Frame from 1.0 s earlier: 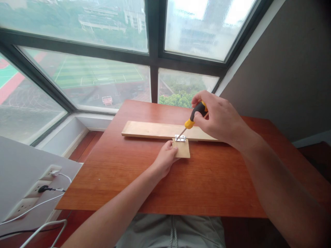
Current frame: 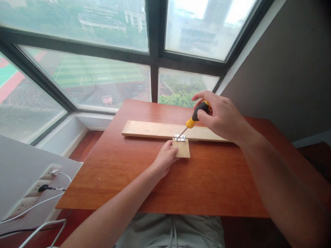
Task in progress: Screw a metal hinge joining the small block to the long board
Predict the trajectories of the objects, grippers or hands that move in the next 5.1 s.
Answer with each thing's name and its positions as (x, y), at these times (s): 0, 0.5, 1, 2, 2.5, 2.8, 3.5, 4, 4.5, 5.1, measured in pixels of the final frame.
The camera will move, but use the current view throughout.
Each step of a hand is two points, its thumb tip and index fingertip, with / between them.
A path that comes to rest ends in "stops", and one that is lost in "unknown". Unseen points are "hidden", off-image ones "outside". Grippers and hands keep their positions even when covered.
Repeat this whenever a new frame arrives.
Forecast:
yellow and black screwdriver: (193, 120) (190, 120) (192, 121) (190, 122) (190, 123) (190, 122) (188, 123) (189, 122) (191, 123) (203, 119)
right hand: (200, 111)/(192, 103) (195, 113)/(190, 103) (193, 110)/(195, 104) (193, 117)/(190, 109) (192, 119)/(185, 108) (190, 114)/(191, 106) (192, 120)/(183, 108) (193, 116)/(183, 105) (192, 118)/(189, 107) (206, 109)/(207, 101)

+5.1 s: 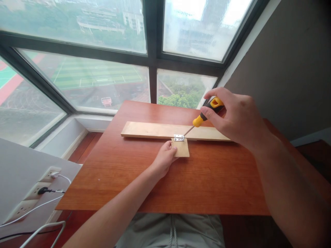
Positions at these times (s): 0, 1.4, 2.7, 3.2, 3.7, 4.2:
right hand: (203, 109)/(204, 101) (204, 117)/(199, 108) (213, 108)/(213, 104) (203, 107)/(214, 106) (201, 108)/(204, 107) (202, 107)/(199, 103)

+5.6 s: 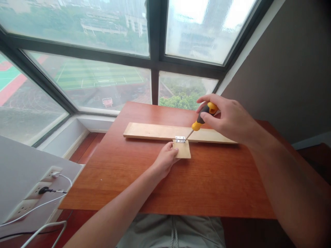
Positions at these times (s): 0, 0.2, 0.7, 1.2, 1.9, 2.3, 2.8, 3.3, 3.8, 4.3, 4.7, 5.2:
right hand: (202, 113)/(196, 105) (203, 109)/(205, 104) (204, 115)/(195, 104) (199, 115)/(195, 106) (203, 114)/(197, 105) (204, 111)/(199, 104) (199, 111)/(201, 103) (202, 111)/(198, 101) (200, 118)/(192, 103) (200, 119)/(194, 99) (202, 121)/(200, 94) (202, 119)/(200, 97)

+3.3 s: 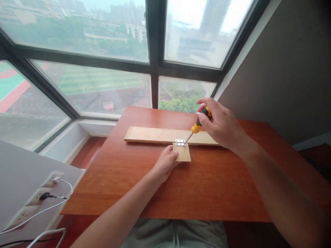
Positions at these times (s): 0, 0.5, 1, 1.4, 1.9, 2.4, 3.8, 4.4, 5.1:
right hand: (200, 115)/(196, 105) (198, 122)/(190, 107) (199, 123)/(193, 103) (200, 124)/(198, 99) (200, 122)/(198, 101) (195, 119)/(195, 107) (197, 123)/(202, 115) (205, 121)/(201, 114) (202, 123)/(201, 118)

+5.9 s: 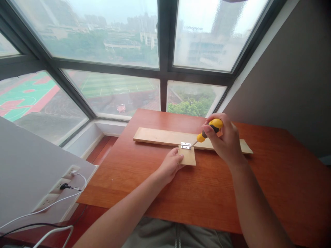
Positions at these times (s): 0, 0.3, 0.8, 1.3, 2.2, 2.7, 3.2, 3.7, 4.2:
right hand: (204, 128)/(208, 122) (206, 133)/(203, 122) (207, 129)/(202, 122) (207, 127)/(198, 119) (203, 122)/(202, 117) (204, 126)/(202, 119) (204, 129)/(198, 121) (202, 128)/(196, 120) (199, 126)/(199, 116)

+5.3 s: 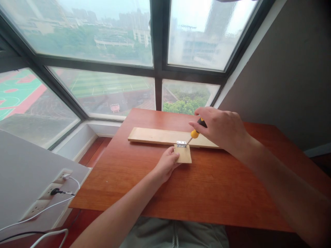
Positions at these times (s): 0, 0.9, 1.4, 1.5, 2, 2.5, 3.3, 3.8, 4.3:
right hand: (193, 123)/(198, 117) (194, 122)/(198, 118) (196, 120)/(202, 116) (195, 120)/(202, 117) (194, 122)/(202, 121) (196, 124)/(200, 118) (199, 128)/(192, 124) (202, 129)/(194, 125) (205, 129)/(198, 123)

